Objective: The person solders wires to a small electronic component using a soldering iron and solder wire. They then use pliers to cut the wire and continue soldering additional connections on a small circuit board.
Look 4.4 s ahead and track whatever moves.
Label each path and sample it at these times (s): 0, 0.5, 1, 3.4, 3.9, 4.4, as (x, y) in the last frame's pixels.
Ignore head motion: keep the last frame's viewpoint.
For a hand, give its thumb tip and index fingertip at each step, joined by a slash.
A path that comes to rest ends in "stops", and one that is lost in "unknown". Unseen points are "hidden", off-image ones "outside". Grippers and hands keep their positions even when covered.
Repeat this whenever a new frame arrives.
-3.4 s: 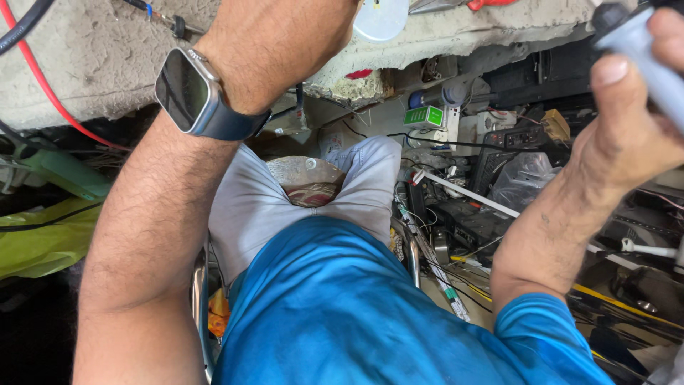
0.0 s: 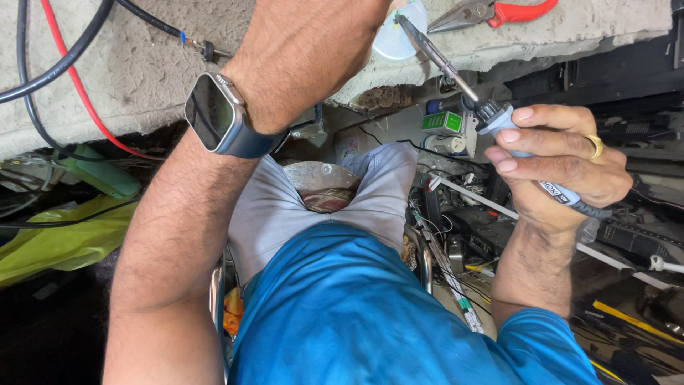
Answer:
light blue soldering iron: (494, 118) (494, 119) (494, 119) (517, 118) (509, 121) (496, 134)
right hand: (477, 150)/(502, 159) (477, 149)/(503, 159) (477, 149)/(502, 159) (541, 139)/(562, 131) (512, 141)/(544, 137) (492, 155)/(519, 153)

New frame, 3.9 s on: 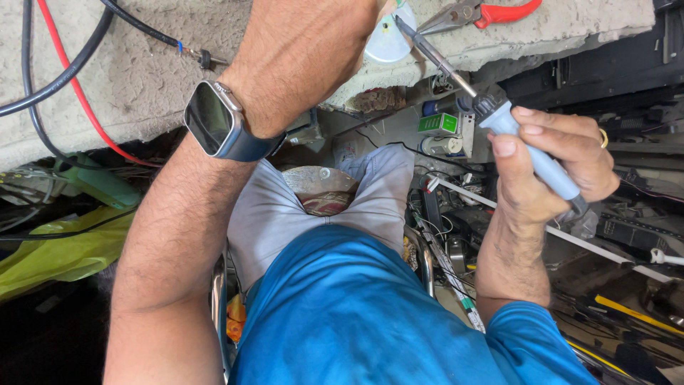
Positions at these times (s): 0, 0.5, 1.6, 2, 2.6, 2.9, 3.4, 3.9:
light blue soldering iron: (497, 115) (484, 127) (468, 113) (463, 120) (475, 129) (478, 131) (482, 137) (487, 140)
right hand: (501, 134)/(531, 129) (482, 147)/(507, 144) (462, 138)/(487, 124) (464, 145)/(485, 132) (473, 160)/(483, 169) (474, 155)/(501, 157) (477, 159)/(506, 158) (486, 162)/(510, 154)

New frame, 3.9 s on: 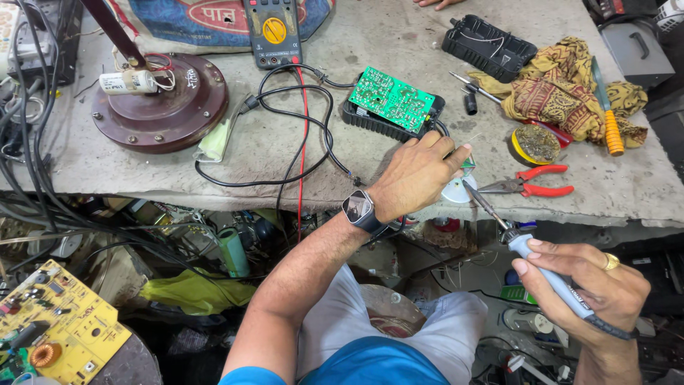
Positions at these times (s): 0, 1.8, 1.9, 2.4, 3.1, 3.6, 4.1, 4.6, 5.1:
light blue soldering iron: (519, 244) (522, 256) (526, 256) (534, 257) (516, 248) (497, 238) (497, 233) (504, 230) (506, 245)
left hand: (451, 178)/(467, 150) (455, 182)/(462, 168) (456, 184)/(461, 169) (457, 183)/(455, 171) (454, 181)/(454, 168) (455, 182)/(448, 169) (459, 179)/(467, 148) (457, 179)/(464, 149) (457, 184)/(465, 154)
right hand: (521, 260)/(535, 254) (522, 272)/(542, 273) (526, 271)/(548, 273) (534, 269)/(556, 273) (514, 261)/(534, 263) (497, 254)/(513, 256) (495, 251)/(509, 245) (503, 257)/(512, 245) (504, 256)/(523, 251)

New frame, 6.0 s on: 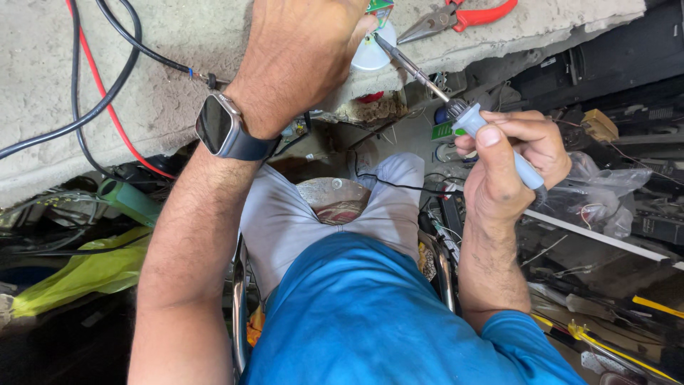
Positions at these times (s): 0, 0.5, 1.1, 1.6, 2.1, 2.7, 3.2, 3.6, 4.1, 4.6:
light blue soldering iron: (468, 119) (515, 111) (567, 120) (519, 93) (529, 66) (632, 16) (536, 81) (508, 81) (501, 83) (496, 88)
small green solder wire pack: (379, 5) (377, 8) (395, 34) (402, 169) (385, 169) (375, 119) (353, 46) (349, 56) hidden hidden
left hand: (366, 29)/(354, 16) (362, 32)/(350, 19) (386, 62)/(372, 26) (396, 194)/(406, 141) (378, 170)/(403, 129) (420, 88)/(403, 94) (364, 36)/(366, 29) (360, 38)/(358, 35) (358, 45)/(353, 41) (357, 46)/(350, 44)
right hand: (490, 132)/(502, 128) (553, 123)/(544, 129) (579, 151)/(590, 141) (471, 160)/(539, 118) (435, 130)/(528, 99) (515, 82)/(638, 48) (556, 89)/(562, 79) (524, 89)/(531, 80) (514, 92)/(527, 83) (502, 98)/(522, 85)

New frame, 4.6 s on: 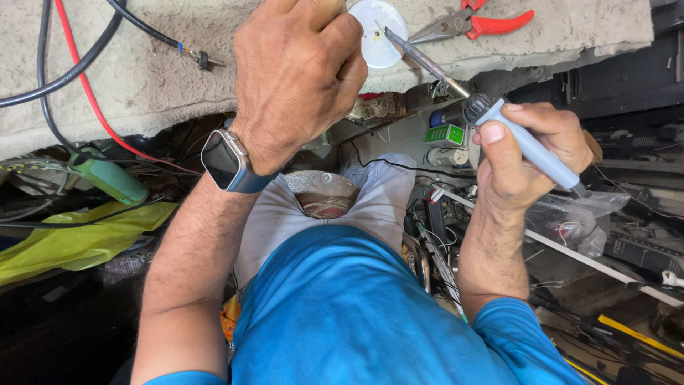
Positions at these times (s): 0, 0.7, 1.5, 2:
right hand: (494, 124)/(516, 113) (485, 131)/(511, 118) stops

